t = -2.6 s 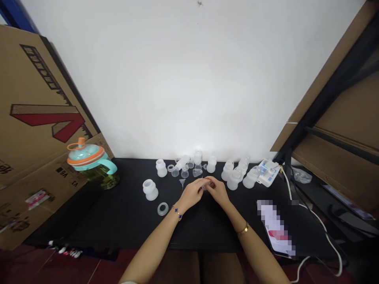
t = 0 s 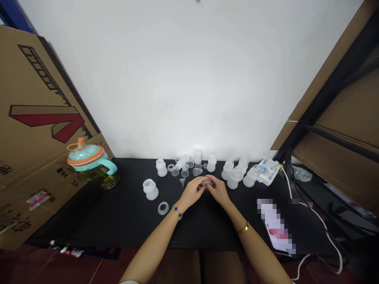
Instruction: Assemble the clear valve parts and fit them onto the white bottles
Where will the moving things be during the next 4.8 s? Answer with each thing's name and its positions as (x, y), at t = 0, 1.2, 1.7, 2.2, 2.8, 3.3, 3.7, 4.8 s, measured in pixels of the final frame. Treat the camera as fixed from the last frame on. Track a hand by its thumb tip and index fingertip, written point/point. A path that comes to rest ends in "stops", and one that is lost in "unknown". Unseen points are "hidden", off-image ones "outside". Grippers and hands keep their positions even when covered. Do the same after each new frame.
left hand: (204, 186)/(209, 179) (206, 184)/(207, 177) (205, 182)/(205, 177) (202, 180)/(203, 178) (203, 182)/(204, 179) (202, 183)/(203, 183) (202, 183)/(201, 184) (202, 182)/(202, 180)
right hand: (209, 185)/(204, 177) (208, 181)/(205, 178) (206, 181)/(204, 176) (206, 183)/(204, 177) (204, 183)/(203, 183) (204, 183)/(202, 185) (204, 183)/(203, 187) (203, 184)/(200, 181)

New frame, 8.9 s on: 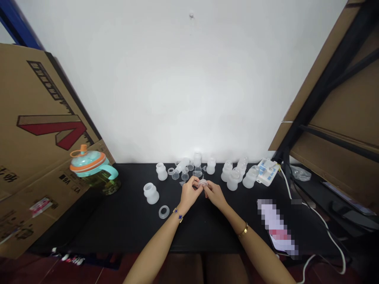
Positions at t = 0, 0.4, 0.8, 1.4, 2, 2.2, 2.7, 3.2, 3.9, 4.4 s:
right hand: (204, 185)/(202, 189) (204, 185)/(204, 190) (204, 185)/(205, 190) (203, 185)/(204, 190) (203, 185)/(203, 190) (203, 185)/(203, 189) (203, 185)/(203, 188) (203, 184)/(201, 187) (206, 182)/(205, 187) (207, 183)/(207, 183)

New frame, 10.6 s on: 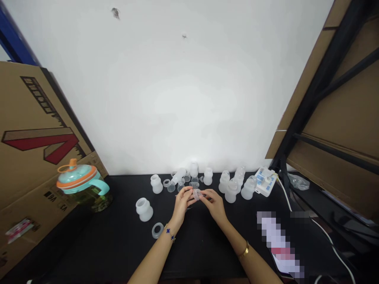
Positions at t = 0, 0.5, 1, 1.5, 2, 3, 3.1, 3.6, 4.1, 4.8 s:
left hand: (193, 190)/(192, 189) (200, 194)/(197, 193) (200, 195)/(197, 193) (199, 195)/(196, 193) (200, 196)/(197, 194) (200, 196)/(196, 194) (200, 196)/(197, 195) (201, 196)/(197, 195) (201, 196)/(197, 195) (202, 198)/(200, 198)

